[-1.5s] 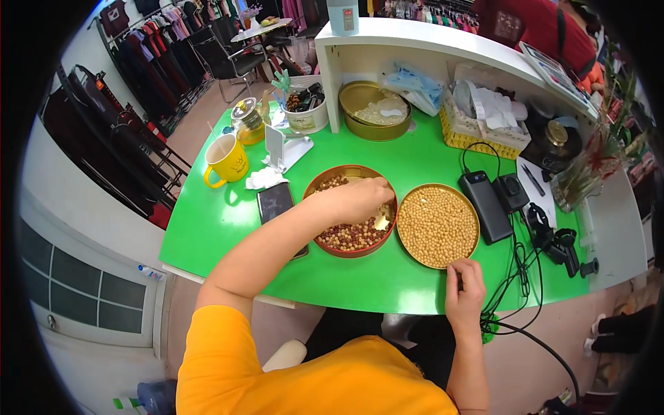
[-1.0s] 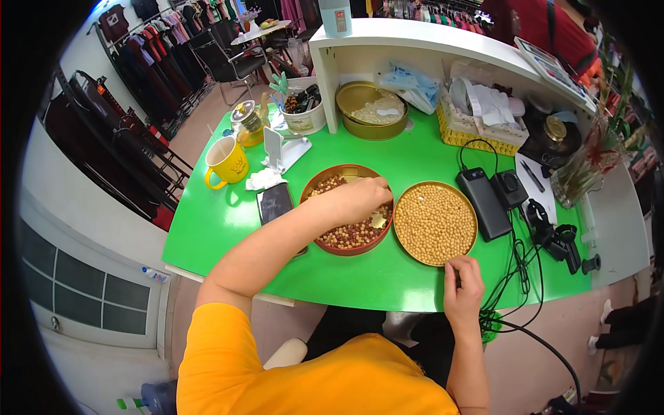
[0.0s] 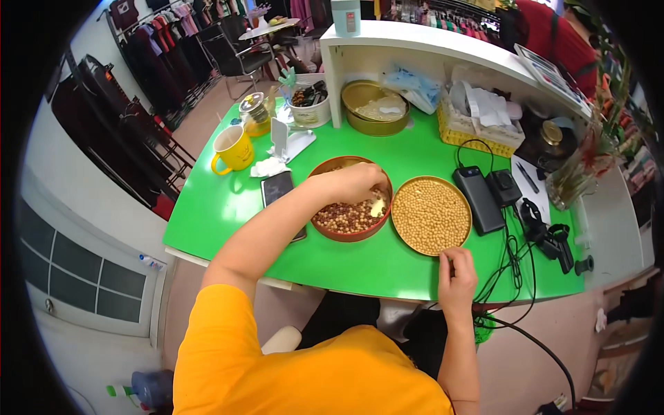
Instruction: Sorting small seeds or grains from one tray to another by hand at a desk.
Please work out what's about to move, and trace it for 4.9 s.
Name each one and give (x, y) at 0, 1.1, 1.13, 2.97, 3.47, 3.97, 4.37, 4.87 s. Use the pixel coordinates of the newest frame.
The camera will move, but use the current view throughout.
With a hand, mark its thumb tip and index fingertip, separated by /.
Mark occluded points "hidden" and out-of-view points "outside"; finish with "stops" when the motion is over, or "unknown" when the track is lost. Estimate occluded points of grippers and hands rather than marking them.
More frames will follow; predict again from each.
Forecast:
left hand: (374, 198)/(382, 191) (357, 200)/(357, 196) (358, 200)/(358, 196) (361, 206)/(363, 203) (361, 202)/(363, 199) (368, 208)/(369, 206) (362, 205)/(362, 206) (362, 207)/(367, 206)

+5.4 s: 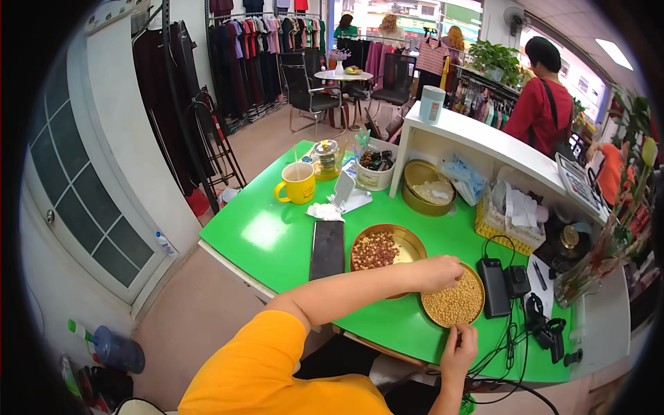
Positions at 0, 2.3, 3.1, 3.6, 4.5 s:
left hand: (449, 282)/(454, 278) (395, 272)/(399, 265) (389, 268)/(394, 266) (392, 266)/(394, 264) (431, 227)/(436, 243)

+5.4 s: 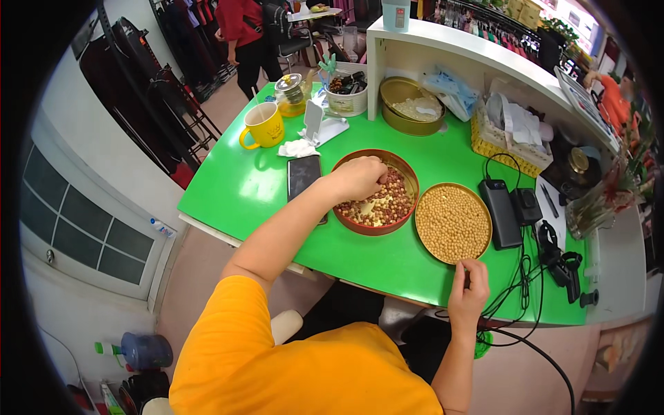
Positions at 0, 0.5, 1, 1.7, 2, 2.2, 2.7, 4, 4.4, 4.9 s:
left hand: (377, 186)/(380, 182) (380, 186)/(379, 179) (382, 185)/(381, 180) (379, 186)/(383, 184) (382, 185)/(384, 182) (393, 163)/(395, 165) (426, 178)/(424, 174) (372, 137)/(376, 137) (365, 130)/(378, 138) (372, 133)/(393, 156)

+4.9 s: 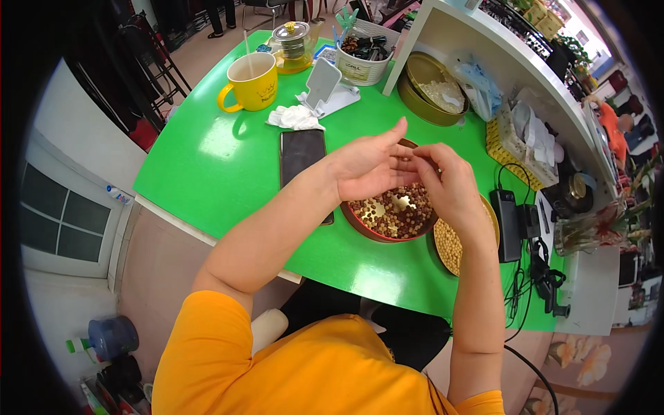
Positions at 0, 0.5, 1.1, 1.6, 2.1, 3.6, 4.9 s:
small handful of soybeans: (395, 164) (378, 135) (389, 152) (377, 137) hidden hidden hidden
left hand: (404, 118)/(419, 149) (372, 94)/(389, 116) (390, 121)/(404, 139) (370, 99)/(391, 120) (379, 108)/(398, 129) (410, 129)/(433, 165) (411, 138)/(424, 165)
right hand: (417, 166)/(422, 160) (391, 203)/(394, 198) (415, 182)/(421, 180) (436, 173)/(434, 168) (405, 205)/(406, 205) (411, 174)/(413, 169) (411, 186)/(411, 176)

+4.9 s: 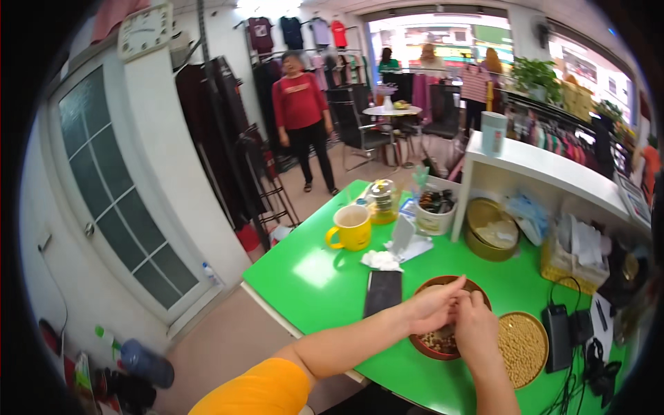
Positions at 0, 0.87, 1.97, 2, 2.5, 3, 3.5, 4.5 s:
left hand: (459, 274)/(471, 295) (455, 273)/(470, 293) (460, 274)/(472, 293) (459, 274)/(472, 292) (458, 276)/(472, 295) (457, 274)/(470, 292) (460, 279)/(469, 278) (423, 234)/(438, 248)
right hand: (460, 313)/(460, 305) (459, 309)/(459, 301) (460, 311)/(460, 303) (461, 311)/(460, 303) (462, 312)/(461, 304) (461, 305)/(464, 299) (486, 295)/(464, 289) (476, 302)/(473, 299)

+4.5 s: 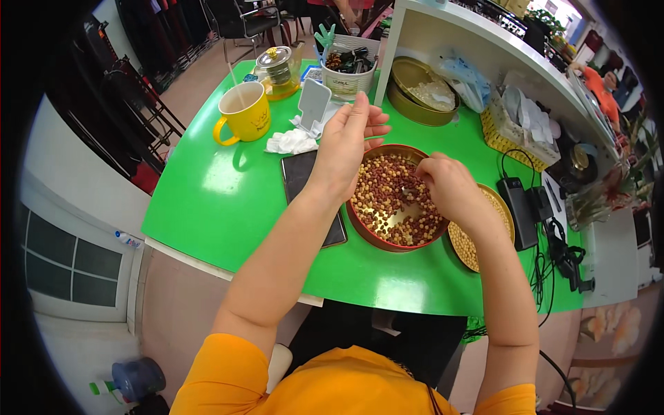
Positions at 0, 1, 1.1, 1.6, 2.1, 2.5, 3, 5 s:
left hand: (358, 94)/(377, 111) (379, 100)/(391, 120) (382, 102)/(392, 121) (385, 103)/(393, 122) unknown
right hand: (431, 176)/(425, 171) (419, 192)/(419, 189) (418, 193)/(419, 189) (460, 185)/(461, 178) (415, 190)/(415, 188) (412, 196)/(410, 190) (409, 196)/(408, 193) (399, 181)/(401, 180)

